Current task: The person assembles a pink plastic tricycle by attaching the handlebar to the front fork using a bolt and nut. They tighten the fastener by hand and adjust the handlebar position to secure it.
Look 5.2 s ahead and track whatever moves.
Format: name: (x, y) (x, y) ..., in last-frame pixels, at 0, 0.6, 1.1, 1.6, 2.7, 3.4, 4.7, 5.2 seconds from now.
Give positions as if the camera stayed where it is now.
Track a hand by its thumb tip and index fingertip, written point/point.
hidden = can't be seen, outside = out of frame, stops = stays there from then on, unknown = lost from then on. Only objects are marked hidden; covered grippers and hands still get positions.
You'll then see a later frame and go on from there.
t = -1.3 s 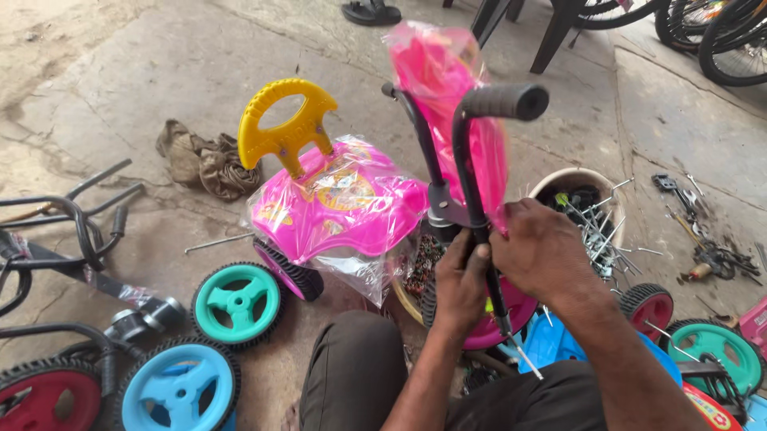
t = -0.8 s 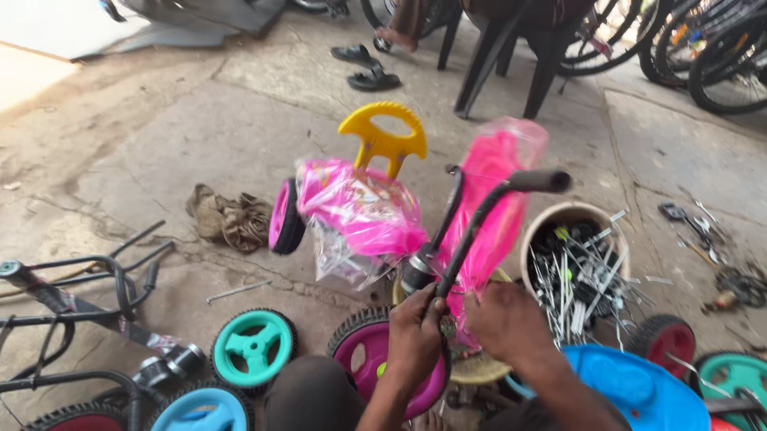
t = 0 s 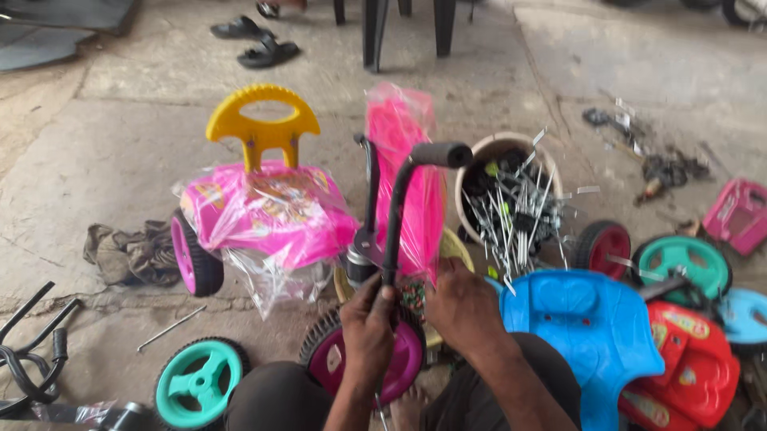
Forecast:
pink plastic tricycle: (336, 235) (336, 238) (332, 232) (350, 237) (413, 282) (413, 288) (393, 271) (390, 264)
left hand: (391, 288)/(394, 272) (386, 287)/(392, 271) (381, 286)/(388, 272) (409, 290)/(415, 272) (512, 354)/(507, 336) (501, 359)/(496, 338) (473, 336)/(471, 320) (474, 325)/(471, 318)
right hand: (428, 282)/(435, 269) (413, 279)/(426, 270) (409, 278)/(422, 267) (421, 281)/(427, 276) (535, 345)/(526, 338) (535, 361)/(528, 357) (486, 323)/(482, 317) (483, 304)/(483, 314)

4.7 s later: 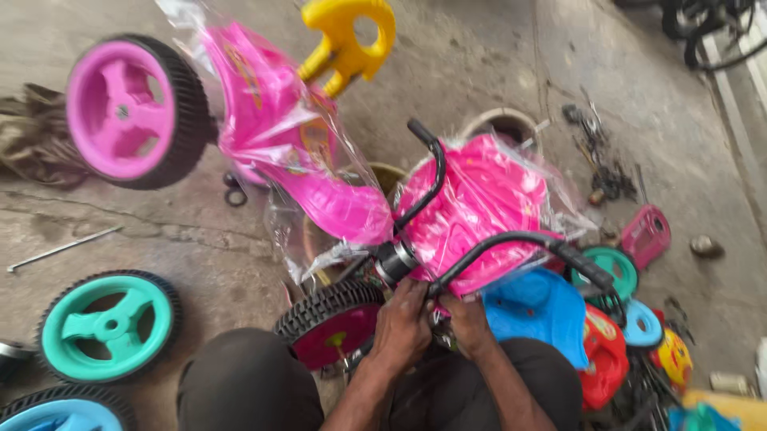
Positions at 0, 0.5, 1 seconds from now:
right hand: (439, 289)/(435, 282) (440, 271)/(436, 279) (440, 287)/(441, 294)

